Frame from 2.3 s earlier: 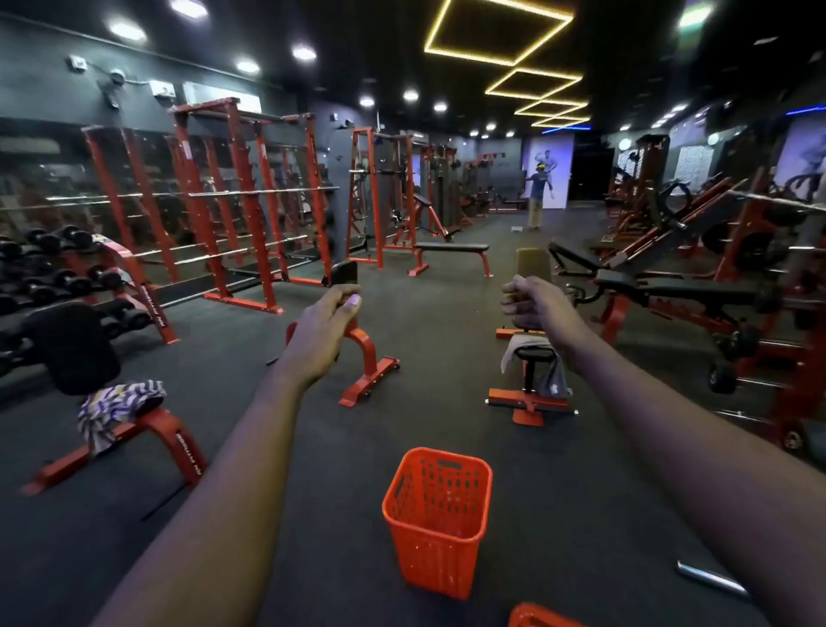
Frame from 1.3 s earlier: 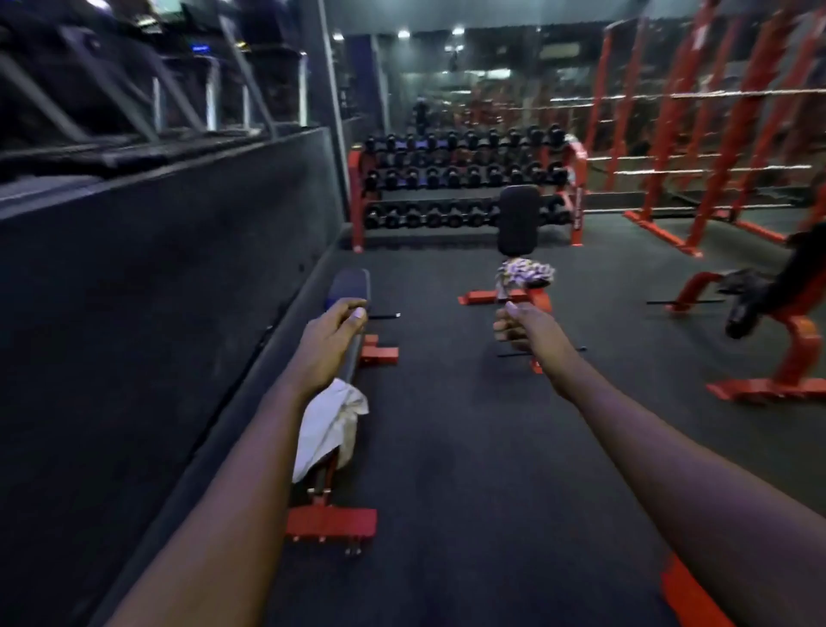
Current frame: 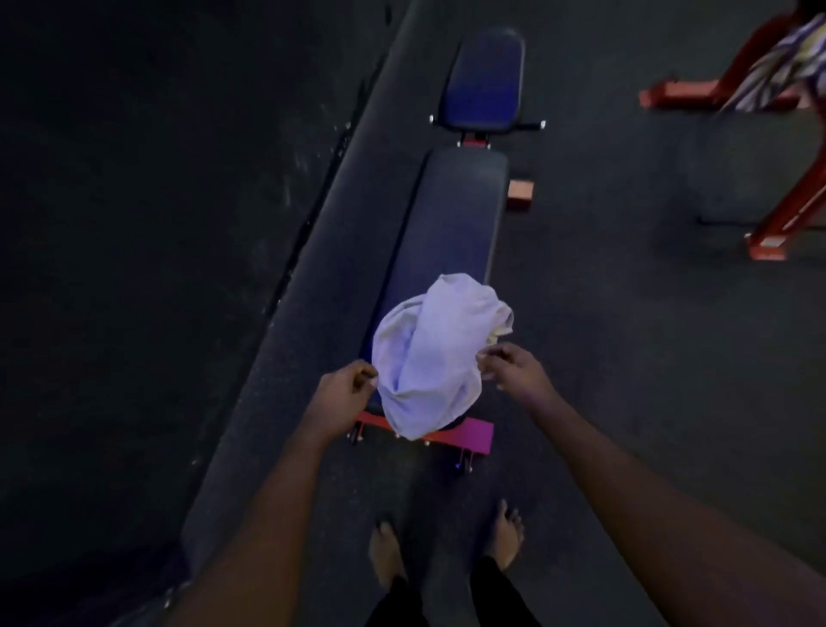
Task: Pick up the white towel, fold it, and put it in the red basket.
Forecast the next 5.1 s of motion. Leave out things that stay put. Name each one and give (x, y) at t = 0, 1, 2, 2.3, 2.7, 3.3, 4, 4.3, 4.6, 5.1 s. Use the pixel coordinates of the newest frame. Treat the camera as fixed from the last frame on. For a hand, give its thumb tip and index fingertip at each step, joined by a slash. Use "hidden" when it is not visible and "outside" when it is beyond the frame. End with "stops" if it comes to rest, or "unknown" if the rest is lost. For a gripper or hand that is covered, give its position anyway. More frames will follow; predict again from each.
white towel: (436, 352) (433, 311) (510, 140) (547, 120) (498, 24) outside (455, 17) outside outside outside
left hand: (372, 383)/(377, 379) (446, 348)/(424, 330) outside unknown
right hand: (480, 360)/(480, 362) (464, 309)/(454, 298) unknown

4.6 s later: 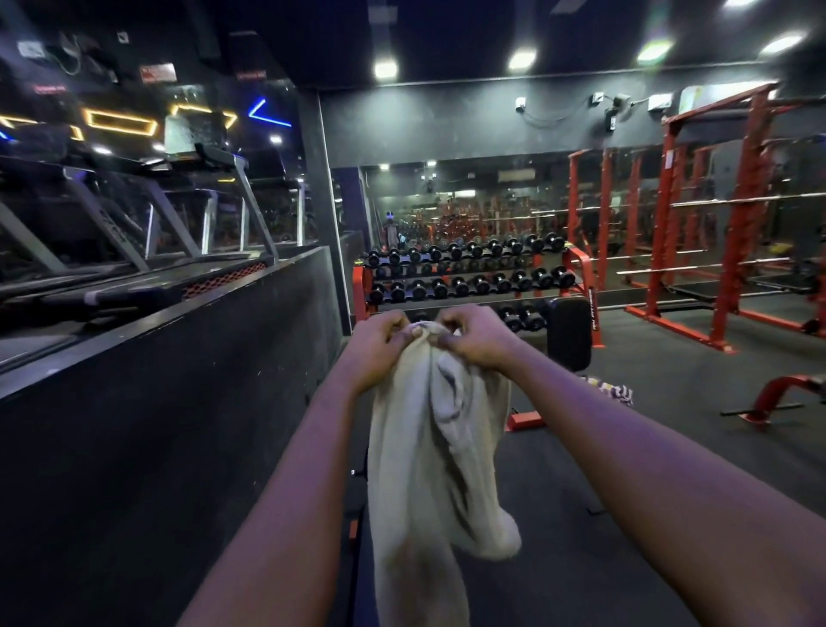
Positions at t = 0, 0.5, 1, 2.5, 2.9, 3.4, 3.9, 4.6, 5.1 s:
white towel: (432, 459) (453, 460) (439, 453) (446, 480) (429, 501) (414, 508) (413, 462) (402, 484) (411, 522)
left hand: (417, 329)/(407, 342) (389, 343)/(387, 350) (407, 389)/(415, 387) (362, 358)/(361, 365) (404, 361)/(399, 349) (413, 374)/(402, 355) (323, 297)/(336, 285) (255, 345)/(257, 331) (276, 379)/(280, 368)
right hand: (434, 339)/(436, 341) (481, 335)/(470, 320) (463, 295)/(451, 290) (471, 362)/(484, 359) (439, 379)/(416, 377) (410, 367)/(419, 370) (445, 459)/(458, 449) (540, 405)/(544, 404) (501, 395)/(514, 403)

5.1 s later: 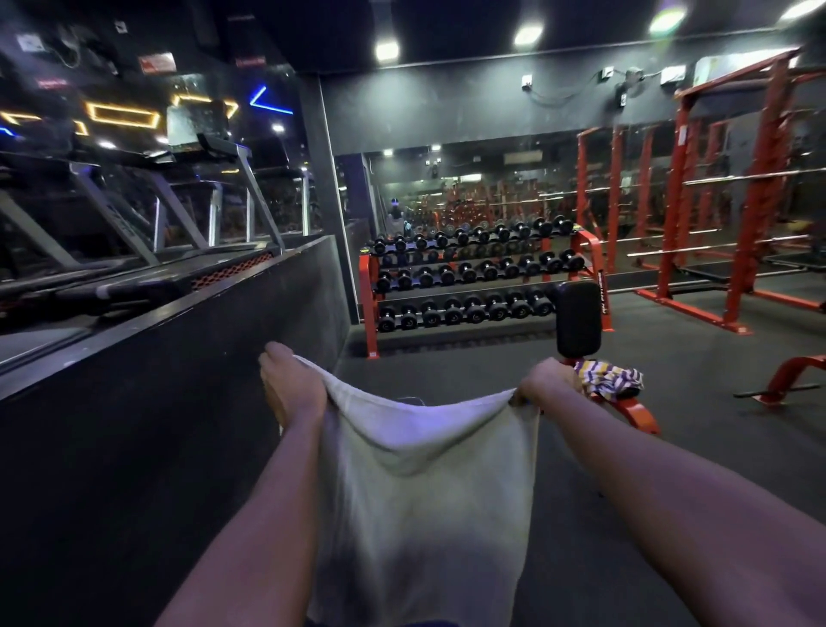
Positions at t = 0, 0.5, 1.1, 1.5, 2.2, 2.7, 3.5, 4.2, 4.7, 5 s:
white towel: (423, 504) (433, 484) (442, 507) (426, 500) (454, 450) (459, 468) (423, 432) (462, 416) (455, 504) (448, 473)
left hand: (286, 366)/(289, 355) (291, 379)/(294, 365) (324, 383)/(314, 380) (403, 358)/(402, 362) (413, 438)/(407, 410) (405, 362)/(399, 350) (395, 400)/(389, 402) (344, 394)/(333, 404) (405, 398)/(388, 404) (430, 376)/(415, 370)
right hand: (511, 379)/(525, 386) (540, 405)/(551, 414) (508, 361)/(518, 370) (413, 367)/(422, 380) (457, 327)/(450, 324) (531, 363)/(529, 357) (477, 288)/(475, 285) (604, 316)/(605, 313) (487, 388)/(499, 391) (435, 387)/(442, 386)

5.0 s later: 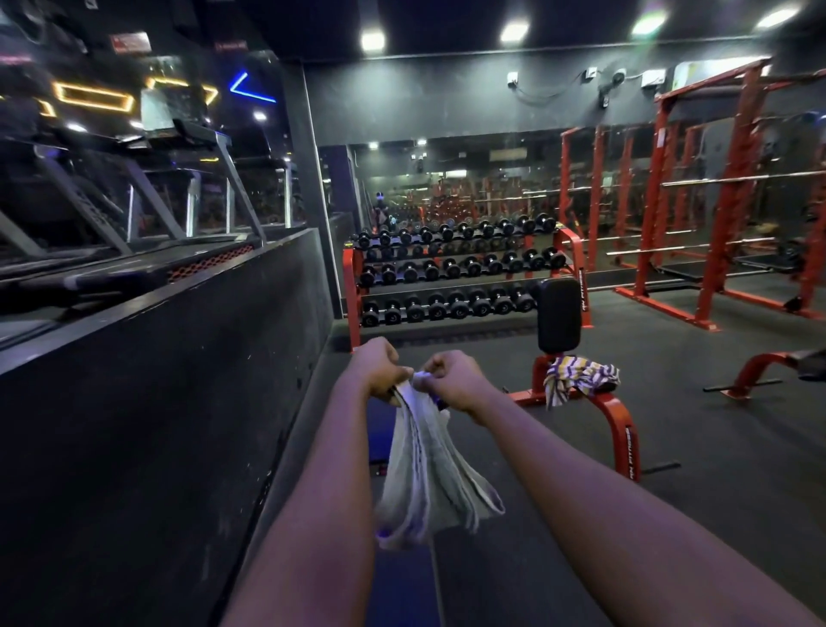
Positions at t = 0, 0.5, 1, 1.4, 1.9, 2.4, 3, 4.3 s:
white towel: (429, 468) (428, 468) (444, 419) (417, 402) (411, 419) (394, 494) outside (683, 589)
left hand: (411, 371)/(396, 365) (391, 350)/(392, 351) (386, 435)/(393, 404) (382, 337)/(368, 333) (363, 365)/(329, 354) (339, 434)/(325, 446) outside (624, 549)/(603, 546)
right hand: (416, 382)/(423, 382) (400, 389)/(412, 378) (452, 342)/(443, 337) (484, 342)/(489, 334) (455, 361)/(459, 350) (435, 441)/(433, 440) outside (750, 600)/(744, 586)

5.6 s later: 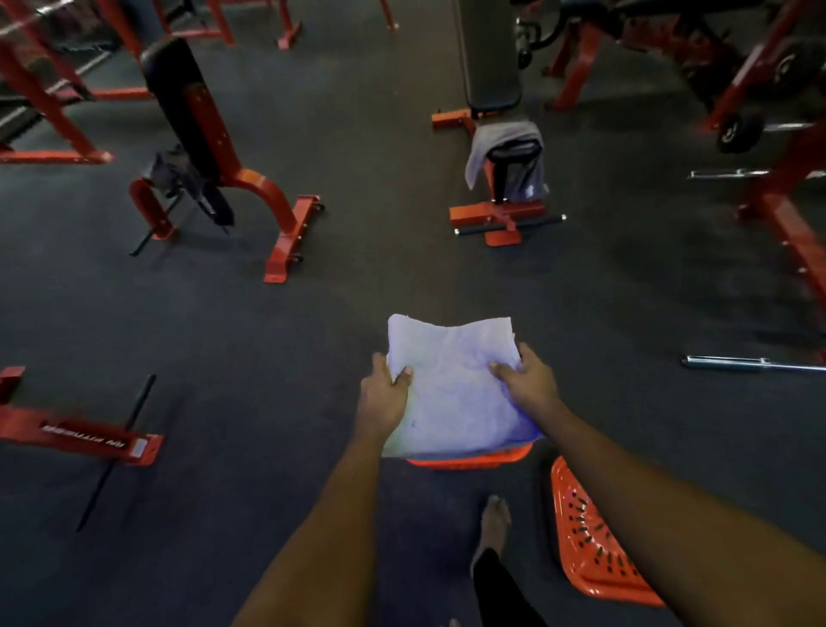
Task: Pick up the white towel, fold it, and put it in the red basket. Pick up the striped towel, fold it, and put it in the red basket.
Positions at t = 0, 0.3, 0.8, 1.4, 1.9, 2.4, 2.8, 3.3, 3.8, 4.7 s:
white towel: (454, 388) (461, 378) (457, 417) (459, 422) (459, 422) hidden hidden hidden hidden hidden
left hand: (406, 367)/(392, 369) (431, 369)/(416, 367) (435, 426)/(431, 415) (417, 298)/(413, 300) (234, 270)/(234, 269) outside outside outside outside outside
right hand: (492, 366)/(503, 348) (493, 372)/(499, 361) (477, 418)/(486, 408) (454, 301)/(452, 294) (306, 245)/(299, 239) outside outside outside outside outside

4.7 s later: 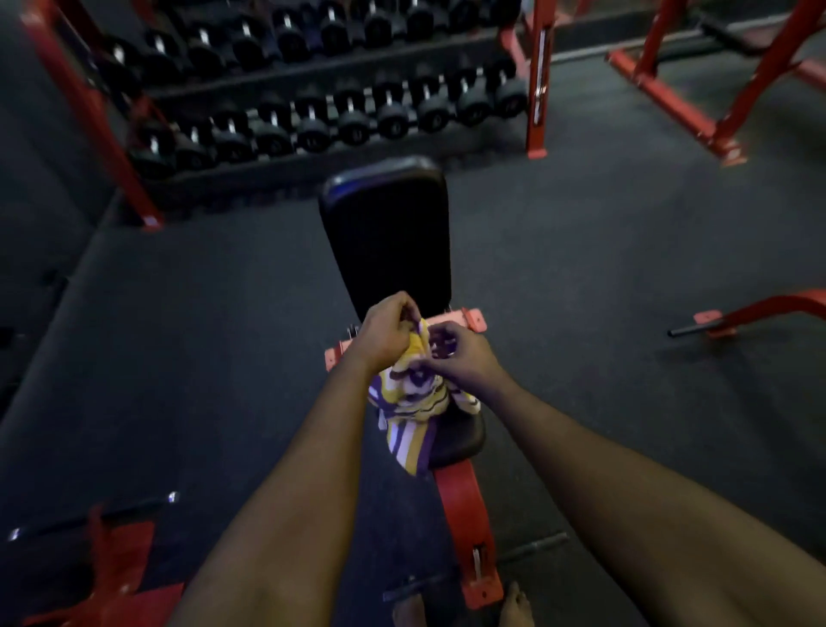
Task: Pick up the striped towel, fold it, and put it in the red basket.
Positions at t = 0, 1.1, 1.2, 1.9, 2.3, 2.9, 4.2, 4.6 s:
purple, yellow and white striped towel: (416, 394) (393, 331) (383, 321) (368, 296) (402, 307) (428, 309) (428, 298) (446, 284)
left hand: (401, 327)/(414, 324) (402, 49)/(348, 79) (375, 20)/(333, 77) (295, 50)/(273, 108) (348, 88)/(351, 117) (362, 61)/(375, 101) (370, 114)/(376, 132) (354, 175)/(355, 189)
right hand: (413, 369)/(427, 340) (388, 143)/(426, 126) (444, 115)/(463, 116) (535, 140)/(518, 129) (349, 159)/(345, 117) (407, 135)/(402, 76) (470, 84)/(452, 10) outside

